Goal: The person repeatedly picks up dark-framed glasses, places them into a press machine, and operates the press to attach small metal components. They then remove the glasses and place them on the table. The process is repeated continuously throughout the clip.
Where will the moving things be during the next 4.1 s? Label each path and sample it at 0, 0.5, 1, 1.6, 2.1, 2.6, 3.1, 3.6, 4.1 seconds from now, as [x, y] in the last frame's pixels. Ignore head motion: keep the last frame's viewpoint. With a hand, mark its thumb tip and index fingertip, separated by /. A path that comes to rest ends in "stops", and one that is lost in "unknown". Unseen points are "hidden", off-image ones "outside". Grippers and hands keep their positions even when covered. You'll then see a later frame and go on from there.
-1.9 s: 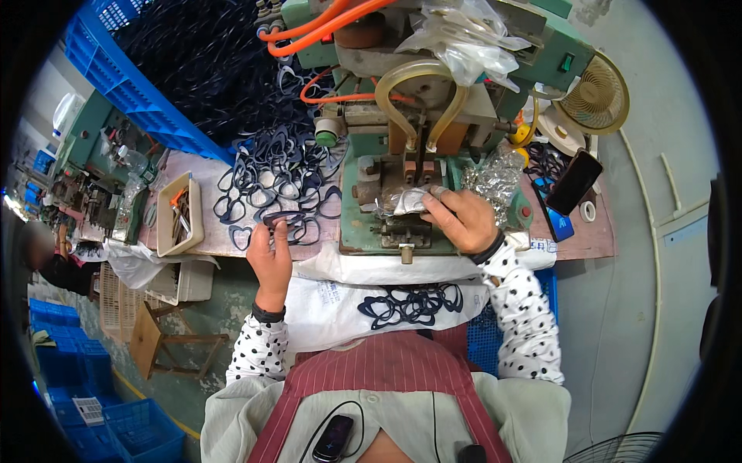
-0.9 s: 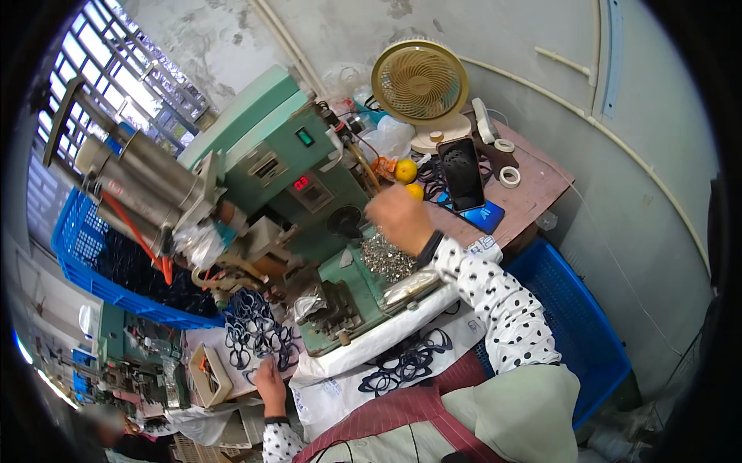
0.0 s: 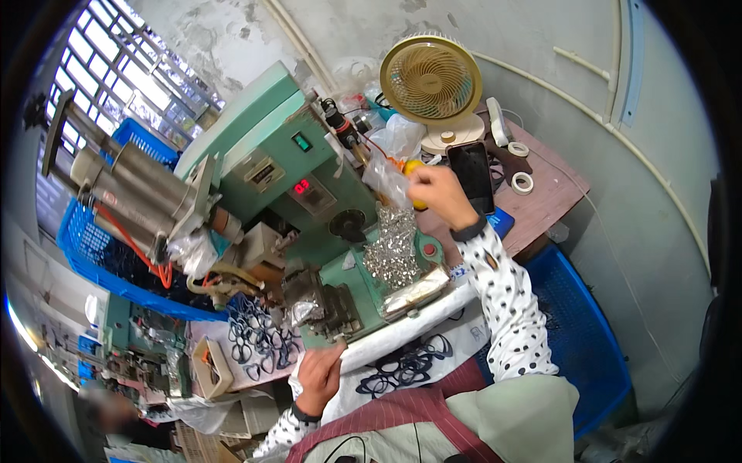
clear plastic bag with white label: [388, 182] [368, 311] [315, 340] [299, 365] [299, 354] [306, 363] [300, 372] [309, 363] [303, 352]
left hand: [338, 356]/[342, 346] [332, 304]/[338, 299] [300, 340]/[302, 340] [274, 350]/[274, 350] [295, 363]/[310, 349] [301, 362]/[300, 359] [291, 363]/[287, 363] [312, 366]/[309, 360] [300, 368]/[300, 369]
right hand: [408, 193]/[412, 193] [404, 312]/[402, 300] [321, 353]/[323, 330] [320, 352]/[318, 338] [322, 334]/[327, 332] [316, 341]/[316, 336] [324, 369]/[322, 360] [317, 363]/[315, 343] [321, 372]/[321, 349]

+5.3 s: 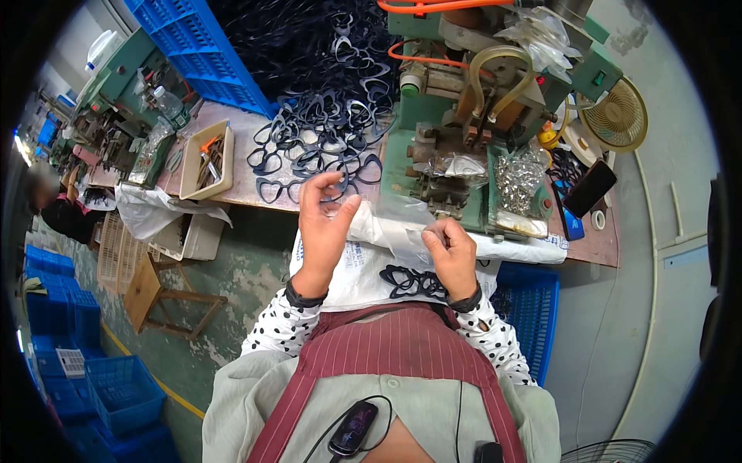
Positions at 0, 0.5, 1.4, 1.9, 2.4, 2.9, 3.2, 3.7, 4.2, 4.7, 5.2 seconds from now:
clear plastic bag with white label: [388, 227] [400, 236] [403, 258] [415, 241] [420, 253] [437, 239] [454, 246] [467, 189] [458, 26] [546, 62] [563, 62]
left hand: [363, 200]/[351, 186] [390, 203]/[380, 210] [383, 238]/[393, 235] [395, 237]/[402, 230] [383, 240]/[396, 236] [416, 237]/[415, 230] [429, 233]/[434, 230] [434, 192]/[440, 175] [414, 56]/[409, 42] [501, 84]/[557, 71] [522, 85]/[543, 69]
right hand: [424, 235]/[429, 234] [408, 254]/[414, 251] [427, 248]/[414, 236] [451, 243]/[441, 217] [438, 253]/[424, 242] [453, 246]/[443, 217] [465, 241]/[445, 224] [559, 160]/[566, 135] [588, 82]/[619, 67] [513, 91]/[539, 53] [536, 99]/[549, 76]

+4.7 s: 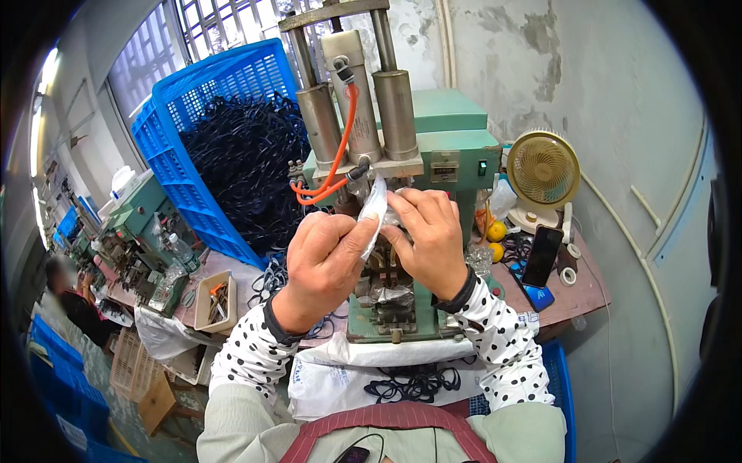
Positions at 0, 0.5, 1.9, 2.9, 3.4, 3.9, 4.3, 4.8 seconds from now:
clear plastic bag with white label: [373, 212] [397, 198] [390, 206] [384, 193] stops
dark heart-shaped glasses frame: hidden hidden hidden hidden hidden [305, 320] [297, 315] [386, 336]
left hand: [357, 238]/[372, 219] [385, 225]/[390, 209] [388, 208]/[385, 192] [377, 321]/[379, 308] [329, 355]/[325, 345] [306, 318]/[308, 311] [303, 312]/[307, 305] [390, 339]/[389, 328]
right hand: [386, 230]/[391, 195] [404, 228]/[405, 207] [415, 205]/[408, 195] [487, 156]/[504, 138] [465, 307]/[479, 290] [474, 291]/[476, 287] stops

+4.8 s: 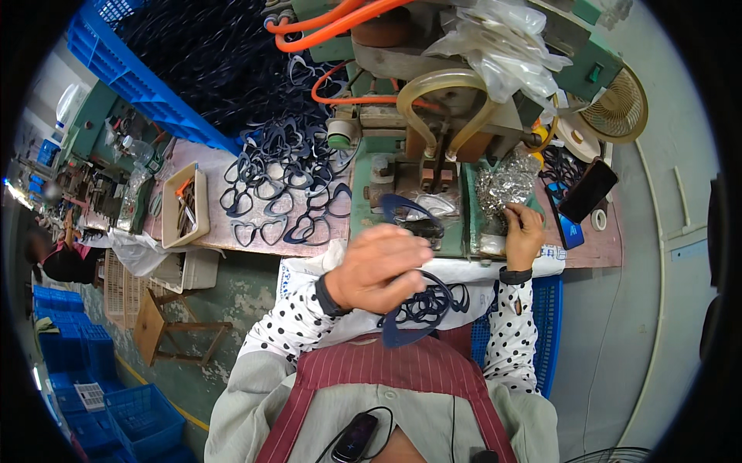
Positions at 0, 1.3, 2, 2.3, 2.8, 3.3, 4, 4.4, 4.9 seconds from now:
dark heart-shaped glasses frame: [412, 270] [440, 261] [440, 261] [438, 263] hidden hidden hidden hidden hidden
dark heart-shaped glasses frame: hidden [309, 181] [320, 178] [313, 163] [331, 205] [437, 263] stops
dark heart-shaped glasses frame: [319, 215] [319, 215] [319, 215] [319, 215] [319, 215] [319, 215] [319, 215] [329, 200] [374, 219]
left hand: [422, 282]/[423, 267] [332, 238]/[330, 229] [317, 181]/[315, 175] [327, 161]/[324, 150] [342, 184]/[344, 169] [455, 287]/[469, 262] [394, 258]/[390, 244] [330, 199]/[318, 201] [377, 216]/[393, 199]
right hand: [509, 211]/[511, 206] [512, 210]/[513, 203] [462, 203]/[468, 182] [444, 211]/[464, 179] [430, 200]/[456, 165] [526, 195]/[534, 183] [508, 206]/[511, 207] [511, 206]/[511, 202] [477, 189]/[479, 178]

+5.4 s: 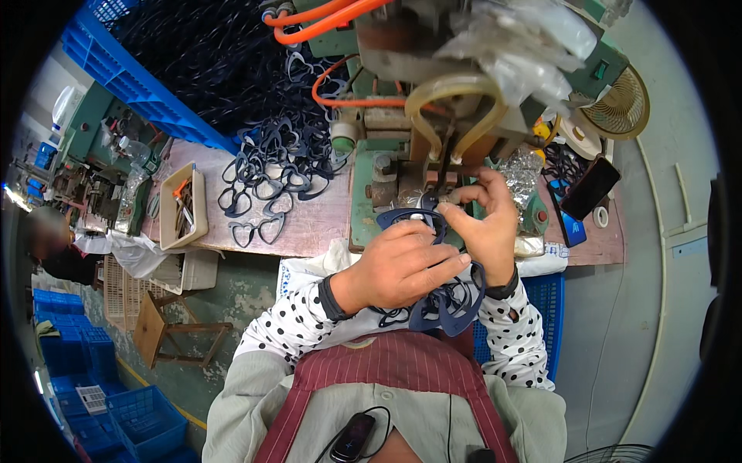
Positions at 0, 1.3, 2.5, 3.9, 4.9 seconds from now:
dark heart-shaped glasses frame: [435, 266] [443, 262] [453, 256] hidden hidden
dark heart-shaped glasses frame: hidden hidden [311, 155] [355, 126] [445, 265]
left hand: [440, 273]/[464, 260] [443, 274]/[467, 260] [321, 170]/[314, 167] [353, 146]/[353, 131] [443, 274]/[462, 264]
right hand: [443, 204]/[466, 174] [526, 198]/[532, 188] [513, 201]/[515, 199] [431, 198]/[455, 183] [501, 183]/[516, 166]

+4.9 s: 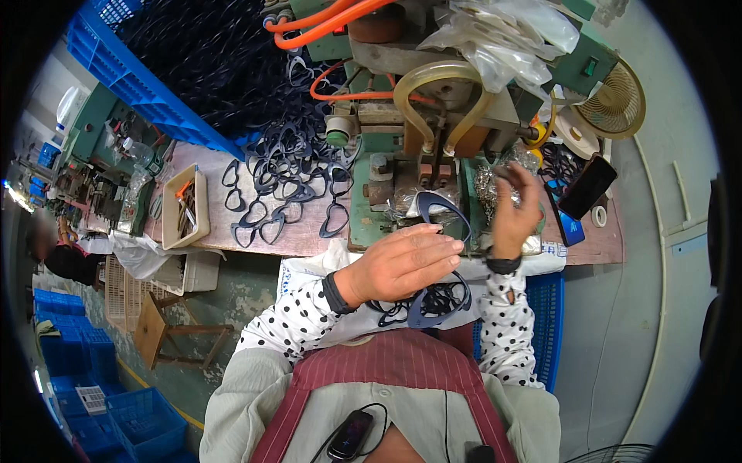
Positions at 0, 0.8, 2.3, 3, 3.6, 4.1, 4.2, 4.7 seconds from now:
dark heart-shaped glasses frame: [249, 221] [249, 221] [244, 154] [429, 268] [438, 260] [434, 256] [426, 259] hidden
left hand: [438, 271]/[456, 260] [409, 264]/[418, 248] [257, 150]/[254, 152] [433, 277]/[451, 266] [440, 272]/[458, 256] [439, 273]/[461, 260] [435, 273]/[457, 263] [262, 221]/[249, 231]
right hand: [496, 182]/[510, 165] [512, 202]/[515, 198] [432, 196]/[452, 165] [467, 185]/[490, 158] [487, 261]/[483, 225] [465, 271]/[453, 269] [451, 279]/[440, 278] [522, 271]/[530, 263]

